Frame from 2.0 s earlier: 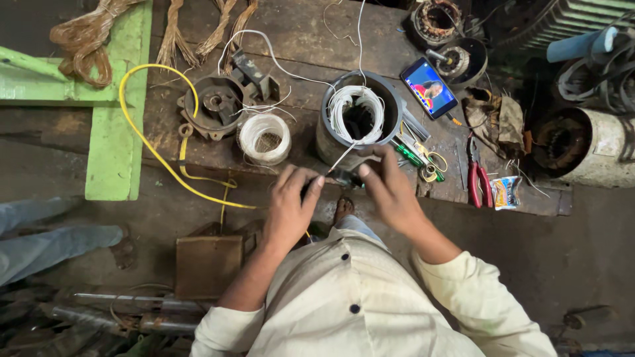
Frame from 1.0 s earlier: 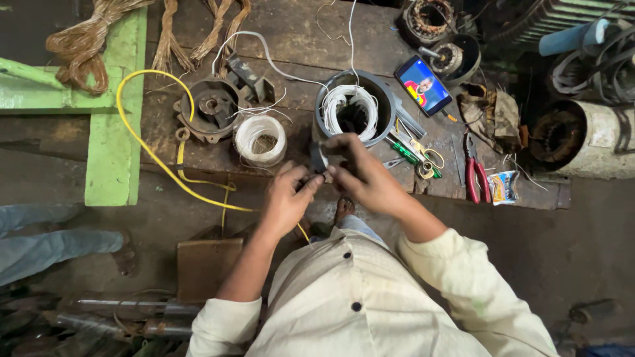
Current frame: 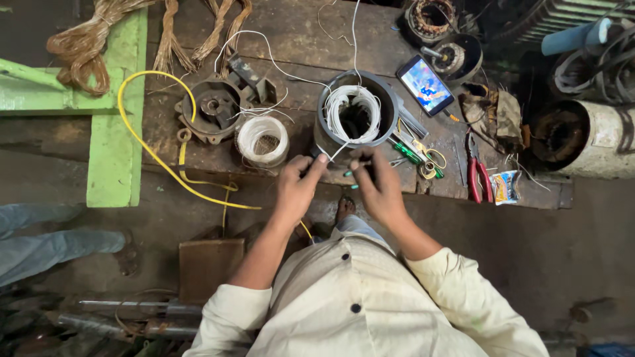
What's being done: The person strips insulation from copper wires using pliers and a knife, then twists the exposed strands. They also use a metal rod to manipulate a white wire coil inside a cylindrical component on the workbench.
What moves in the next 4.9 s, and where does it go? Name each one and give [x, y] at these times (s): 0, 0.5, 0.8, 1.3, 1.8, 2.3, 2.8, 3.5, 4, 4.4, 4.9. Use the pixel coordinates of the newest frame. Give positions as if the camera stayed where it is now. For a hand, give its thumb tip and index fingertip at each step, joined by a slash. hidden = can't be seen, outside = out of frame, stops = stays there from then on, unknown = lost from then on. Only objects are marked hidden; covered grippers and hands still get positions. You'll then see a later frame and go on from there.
brass-handled scissors: [418, 147] [418, 147] [418, 147] [418, 147] [418, 147] [418, 147] [418, 147] [418, 147] [427, 163] [463, 190] [445, 180]
small tape roll: [359, 162] hidden hidden hidden [387, 156] [391, 157] stops
wide grey rubber tape strip: [413, 122] [413, 122] [413, 122] [413, 122] [413, 122] [413, 122] [455, 124] [414, 171] [422, 142] [432, 120] [454, 109]
yellow wire: [150, 152] [146, 142] [148, 136] [152, 133] [150, 138] [161, 137] stops
white coil lead wire: [338, 151] [345, 149] [348, 148] [352, 150] [357, 152] [364, 149] stops
left hand: [323, 157]/[321, 171] [330, 154]/[318, 156] [329, 156]/[328, 156] [337, 162]/[332, 166] [329, 180]/[326, 169] [329, 184]/[327, 172] [329, 181]/[325, 172] [425, 168]/[420, 161] [414, 155]/[405, 153] [421, 124]/[412, 108] [443, 122]/[434, 97]
right hand: [351, 161]/[352, 150] [335, 171]/[335, 153] [335, 179]/[339, 163] [355, 240]/[335, 227] [384, 152]/[396, 137] [423, 127]/[430, 119] [462, 147]/[466, 145] [443, 181]/[450, 161] [438, 181]/[441, 177] [456, 227]/[461, 229] [438, 206]/[428, 212]

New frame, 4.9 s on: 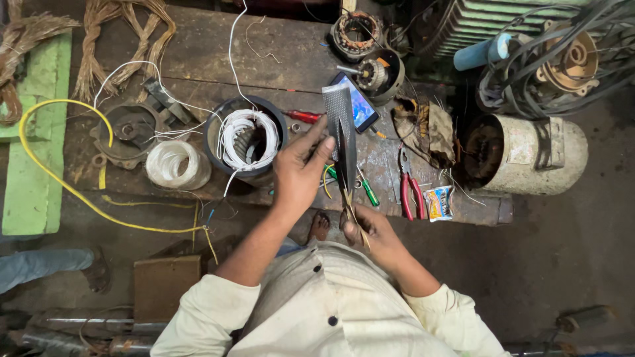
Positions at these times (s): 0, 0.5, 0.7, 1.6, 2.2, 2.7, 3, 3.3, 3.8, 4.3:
brass-handled scissors: [348, 198] [349, 196] [349, 197] [348, 182] [373, 180] [378, 171] [367, 171] [349, 171] stops
wide grey rubber tape strip: [341, 129] [342, 123] [343, 126] [351, 138] [360, 138] stops
narrow grey rubber tape strip: hidden hidden hidden hidden [309, 199] [298, 217] [300, 215] [292, 210] [274, 214] [267, 212]
left hand: [332, 142]/[323, 119] [334, 139]/[327, 117] [332, 125]/[322, 102] [337, 148]/[329, 126] [300, 188]/[292, 167] [273, 219]/[276, 211] [282, 216]/[278, 214] [266, 218]/[268, 214] [268, 215]/[276, 212] [263, 214]/[268, 214]
right hand: [345, 225]/[346, 229] [341, 226]/[351, 232] [341, 230]/[350, 235] [341, 207]/[345, 213] [385, 200]/[394, 199] [382, 185]/[383, 173] [351, 169]/[360, 164] [377, 167]/[375, 148] [276, 222]/[274, 204] [272, 222]/[270, 207]

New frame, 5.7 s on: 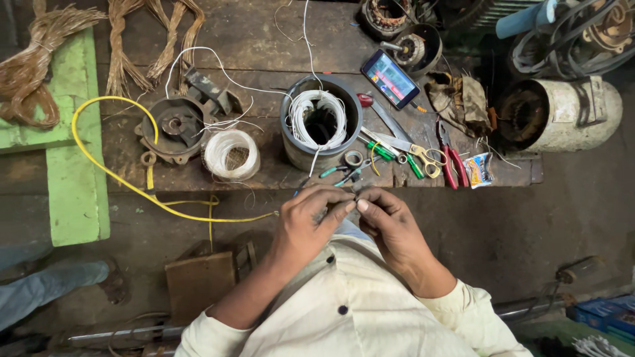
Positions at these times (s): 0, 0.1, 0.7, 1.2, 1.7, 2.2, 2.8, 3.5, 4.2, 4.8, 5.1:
narrow grey rubber tape strip: [355, 197] [356, 197] [341, 203] [331, 207] [342, 191] [307, 197] [310, 188] [272, 163] [314, 210] [279, 167] [314, 207]
yellow wire: [109, 174] [109, 174] [109, 174] [109, 174] [116, 175] [125, 183] [125, 181] [121, 182] [118, 175] [121, 188] [121, 188]
white coil lead wire: [314, 163] [314, 163] [314, 163] [314, 163] [316, 154] [319, 156] [319, 157] [318, 152] [318, 147] hidden hidden
left hand: [349, 206]/[345, 195] [349, 209]/[345, 195] [319, 214]/[317, 205] [319, 202]/[309, 192] [312, 171]/[308, 160] [296, 199]/[294, 191] [297, 199]/[298, 191] [293, 196]/[287, 189] [300, 193]/[304, 186] [300, 198]/[290, 183] [295, 193]/[296, 185]
right hand: [361, 203]/[359, 205] [360, 203]/[358, 205] [372, 207]/[376, 199] [341, 213]/[341, 201] [344, 201]/[344, 191] [309, 195]/[308, 195] [321, 183]/[319, 172] [296, 170]/[291, 160] [314, 192]/[300, 180] [299, 173]/[288, 159] [311, 187]/[296, 170]

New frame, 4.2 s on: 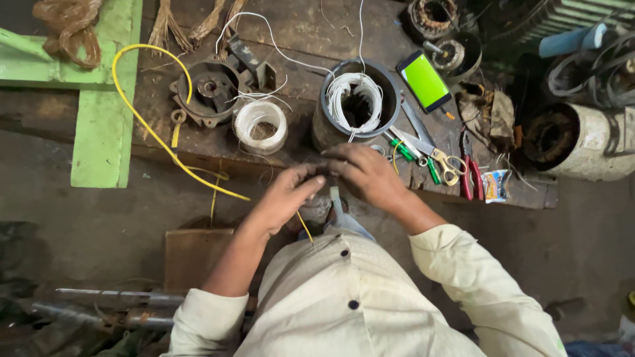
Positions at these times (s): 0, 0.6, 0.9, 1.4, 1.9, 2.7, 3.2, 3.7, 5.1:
narrow grey rubber tape strip: [335, 198] [309, 150] [336, 195] [319, 162] [332, 192] [288, 145] [320, 177] [290, 153] [321, 167]
yellow wire: [147, 129] [147, 143] [145, 144] [138, 139] [144, 148] [139, 152] [141, 148] [131, 146] [143, 139]
left hand: [324, 179]/[329, 174] [324, 184]/[318, 167] [319, 179]/[319, 172] [316, 180]/[311, 169] [313, 180]/[313, 173] [311, 179]/[305, 167] [308, 183]/[307, 170] [310, 178]/[305, 167] [317, 179]/[312, 168]
right hand: [340, 180]/[330, 166] [327, 159]/[320, 144] [339, 175]/[328, 155] [327, 170]/[319, 147] [329, 169]/[321, 147] [301, 154]/[300, 138] [336, 188]/[326, 184] [308, 153]/[304, 135] [325, 171]/[319, 153]

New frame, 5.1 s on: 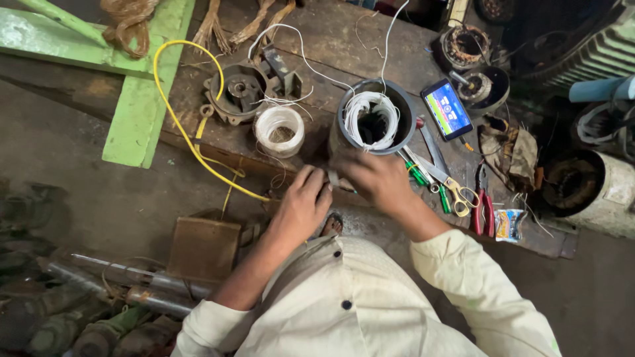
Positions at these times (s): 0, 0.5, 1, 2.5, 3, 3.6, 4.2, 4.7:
narrow grey rubber tape strip: [334, 178] [343, 186] [324, 152] [334, 177] [350, 191] [335, 180] [318, 156] [335, 180]
right hand: [338, 182]/[334, 165] [347, 175]/[341, 157] [342, 162]/[335, 147] [347, 191]/[337, 180] [356, 190]/[351, 179] [348, 197]/[340, 193] [336, 158]/[326, 145] [350, 196]/[340, 191]

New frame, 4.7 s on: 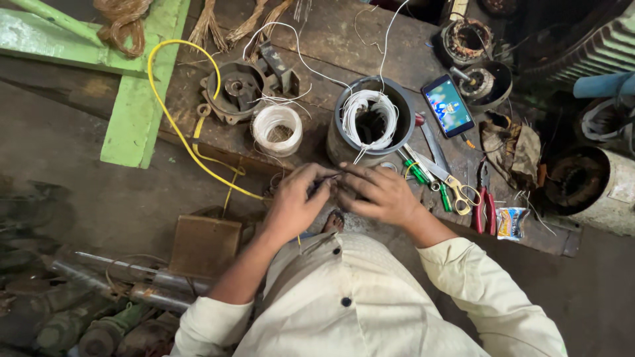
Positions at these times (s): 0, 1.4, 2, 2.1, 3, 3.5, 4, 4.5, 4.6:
narrow grey rubber tape strip: [335, 178] [330, 159] [333, 161] [331, 161] [339, 174] [335, 169] [325, 157] [342, 182] [340, 187]
left hand: [325, 187]/[325, 176] [336, 192]/[335, 179] [341, 196]/[343, 182] [340, 195]/[340, 182] [338, 195]/[335, 186] [339, 193]/[336, 186] [337, 191]/[335, 177] [341, 189]/[347, 183] [337, 191]/[345, 186]
right hand: [350, 195]/[340, 190] [344, 162]/[331, 150] [335, 158]/[341, 149] [331, 154]/[339, 142] [354, 174]/[340, 156] [346, 177]/[336, 157] [339, 155]/[331, 141] [358, 193]/[348, 174] [359, 194]/[348, 180]

